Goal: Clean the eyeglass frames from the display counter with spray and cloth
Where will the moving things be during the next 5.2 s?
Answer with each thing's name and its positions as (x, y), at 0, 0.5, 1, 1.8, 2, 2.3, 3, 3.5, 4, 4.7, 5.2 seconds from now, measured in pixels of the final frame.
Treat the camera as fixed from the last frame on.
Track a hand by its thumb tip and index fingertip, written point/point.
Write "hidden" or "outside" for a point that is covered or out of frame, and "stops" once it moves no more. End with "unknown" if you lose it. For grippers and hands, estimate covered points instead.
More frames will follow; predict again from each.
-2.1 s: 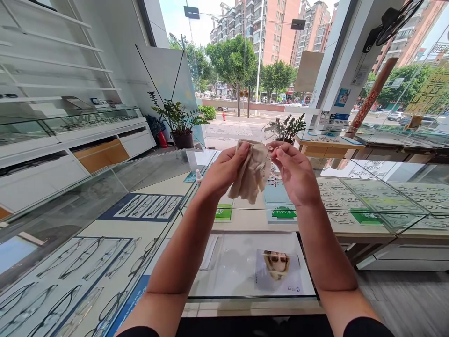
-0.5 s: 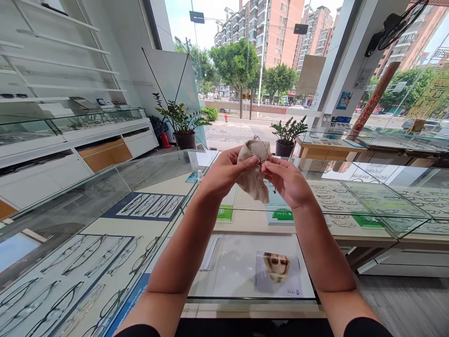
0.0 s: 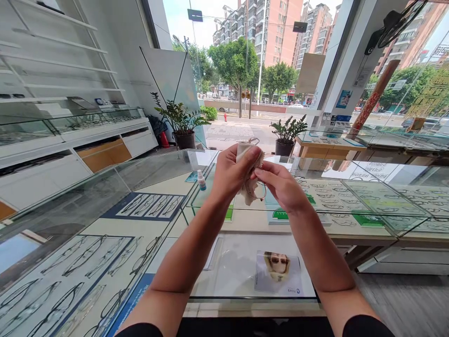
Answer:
beige cleaning cloth: (249, 174) (254, 173) (254, 176) (234, 168) (225, 175) (226, 162) (236, 168) (217, 156) stops
thin metal-rimmed eyeglasses: (257, 159) (260, 159) (261, 162) (267, 149) (270, 149) (266, 151) (262, 159) (260, 141) (262, 142) stops
left hand: (262, 144)/(252, 164) (265, 164)/(260, 160) (255, 144)/(256, 162) (233, 129)/(239, 139) (223, 129)/(218, 157) (249, 157)/(242, 149) (267, 177)/(260, 148) (253, 159)/(233, 128) (255, 159)/(234, 130) (254, 164)/(238, 131) (254, 162)/(239, 132)
right hand: (252, 170)/(251, 178) (263, 164)/(263, 170) (264, 164)/(266, 170) (276, 154)/(275, 165) (279, 151)/(278, 163) (276, 155)/(277, 168) (275, 160)/(274, 176) (272, 165)/(288, 134) (279, 155)/(289, 134) stops

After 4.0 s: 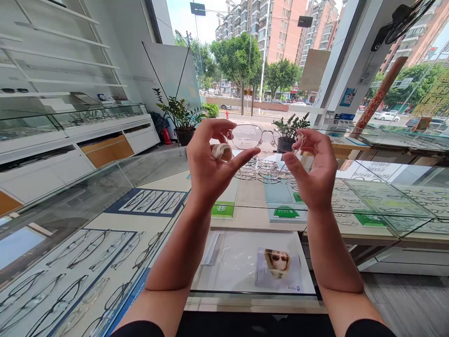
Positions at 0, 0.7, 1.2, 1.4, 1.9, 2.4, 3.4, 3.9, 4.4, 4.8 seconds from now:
left hand: (259, 156)/(238, 126) (258, 160)/(242, 127) (258, 159)/(243, 128) (258, 158)/(244, 128) (260, 158)/(244, 129) (260, 156)/(244, 130) (253, 154)/(240, 133) stops
right hand: (283, 152)/(294, 131) (286, 152)/(293, 132) (287, 152)/(294, 131) (285, 152)/(291, 134) (282, 153)/(286, 136) (282, 154)/(284, 137) (282, 154)/(291, 137) stops

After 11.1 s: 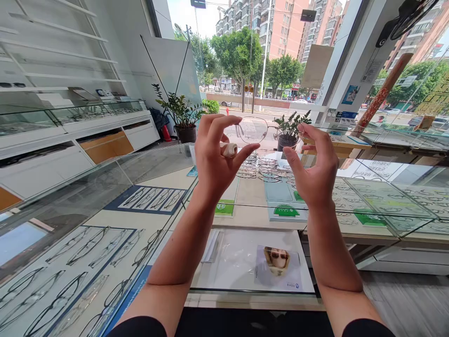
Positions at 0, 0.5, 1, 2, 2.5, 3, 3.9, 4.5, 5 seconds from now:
beige cleaning cloth: (229, 151) (225, 151) (226, 151) (229, 149) (230, 150) (230, 149) (236, 156) stops
thin metal-rimmed eyeglasses: (272, 132) (269, 133) (271, 135) (271, 135) (272, 138) (271, 136) (269, 151) (267, 158) (291, 137)
left hand: (261, 152)/(242, 121) (259, 155)/(238, 122) (259, 156)/(240, 122) (259, 152)/(245, 122) (260, 152)/(247, 123) (258, 154)/(245, 118) (266, 163)/(259, 134) (265, 167)/(262, 137) (259, 159)/(259, 146)
right hand: (285, 151)/(298, 124) (306, 145)/(303, 129) (309, 142)/(305, 134) (308, 146)/(306, 138) (311, 149)/(308, 139) (304, 149)/(305, 135) (281, 154)/(279, 156) (272, 160)/(270, 161) (299, 141)/(297, 141)

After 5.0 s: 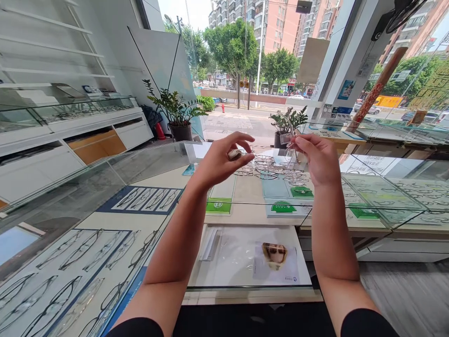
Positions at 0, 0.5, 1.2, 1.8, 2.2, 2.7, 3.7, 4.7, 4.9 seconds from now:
beige cleaning cloth: (234, 154) (236, 168) (204, 193) (204, 193) (203, 194) (203, 195) (204, 192) (242, 189) (239, 220)
thin metal-rimmed eyeglasses: (288, 134) (300, 158) (285, 165) (280, 166) hidden hidden hidden hidden hidden
thin rose-gold wire eyeglasses: hidden hidden hidden hidden hidden (291, 158) (290, 146) (271, 187) (264, 194)
left hand: (255, 156)/(254, 143) (241, 172)/(238, 173) (230, 178)/(228, 178) (230, 178)/(227, 178) (230, 178)/(227, 179) (230, 178)/(226, 179) (229, 177)/(226, 179) (252, 184)/(250, 194) (261, 192)/(259, 199)
right hand: (295, 137)/(294, 138) (306, 153)/(306, 155) (300, 157)/(301, 160) (296, 157)/(296, 159) (305, 152)/(303, 154) (300, 151)/(298, 151) (297, 137)/(296, 138) (279, 171)/(282, 183) (278, 175)/(282, 191)

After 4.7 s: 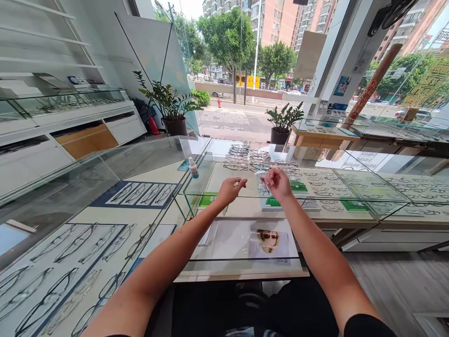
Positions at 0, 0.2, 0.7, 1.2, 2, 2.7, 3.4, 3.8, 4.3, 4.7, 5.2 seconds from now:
beige cleaning cloth: (236, 184) (233, 212) (237, 211) (229, 205) (228, 206) (226, 179) (240, 190) (242, 192) (239, 187) (229, 188) (227, 182)
thin rose-gold wire eyeglasses: (264, 182) (258, 188) (256, 191) (251, 190) (250, 191) (252, 194) (254, 187) (254, 185) (259, 175) (261, 175) (261, 177)
left hand: (247, 179)/(244, 189) (255, 187)/(253, 193) (256, 189)/(253, 193) (250, 185)/(247, 189) (250, 184)/(248, 187) (231, 177)/(234, 179) (245, 188)/(250, 184) (247, 190)/(252, 187) (247, 187)/(250, 186) (221, 179)/(217, 166) (205, 173)/(194, 162)
right hand: (271, 166)/(275, 178) (271, 170)/(274, 186) (267, 174)/(270, 189) (252, 185)/(254, 187) (252, 184)/(252, 189) (250, 190)/(252, 195) (257, 179)/(258, 182) (257, 179)/(258, 182) (267, 173)/(267, 175) stops

